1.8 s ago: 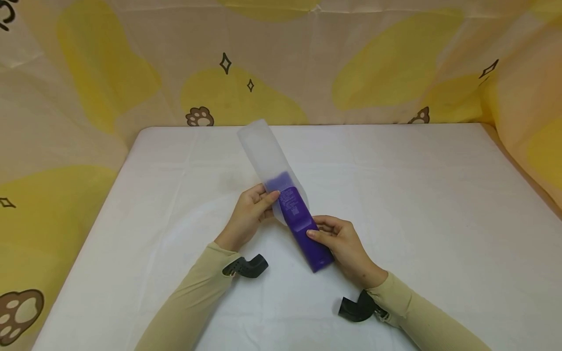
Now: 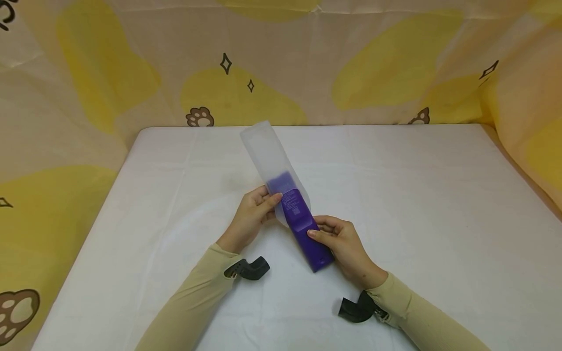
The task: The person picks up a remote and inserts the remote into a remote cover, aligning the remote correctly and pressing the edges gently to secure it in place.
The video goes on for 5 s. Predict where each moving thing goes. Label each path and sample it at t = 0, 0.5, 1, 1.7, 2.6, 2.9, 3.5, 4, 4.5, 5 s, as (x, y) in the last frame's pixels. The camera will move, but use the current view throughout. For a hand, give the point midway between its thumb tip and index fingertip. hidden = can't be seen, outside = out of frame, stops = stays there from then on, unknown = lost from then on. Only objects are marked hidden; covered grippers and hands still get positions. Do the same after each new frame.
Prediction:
purple remote control: (300, 222) (300, 222) (300, 221) (300, 222) (290, 211) stops
translucent remote cover: (276, 174) (277, 174) (276, 173) (277, 174) (263, 164) (264, 165) (265, 165) (267, 165) stops
left hand: (280, 193) (280, 194) (281, 193) (282, 194) (268, 182) (268, 183) (270, 183) (272, 185) (273, 186) (275, 188)

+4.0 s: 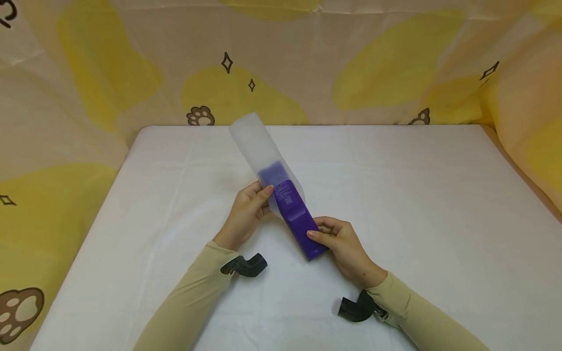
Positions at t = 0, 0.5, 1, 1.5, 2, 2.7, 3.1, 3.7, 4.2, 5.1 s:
left hand: (273, 184) (275, 186) (276, 187) (277, 188) (278, 188) (277, 191) (275, 195) (277, 195) (275, 199) (279, 192)

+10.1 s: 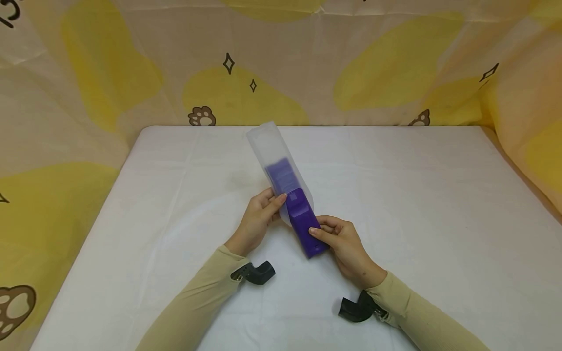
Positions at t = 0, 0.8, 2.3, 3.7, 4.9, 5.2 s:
purple remote control: (298, 208) (298, 207) (295, 210) (296, 210) (294, 207) (285, 199)
translucent remote cover: (280, 174) (281, 173) (276, 176) (278, 177) (276, 175) (268, 168)
left hand: (285, 193) (285, 192) (283, 190) (285, 191) (282, 189) (274, 183)

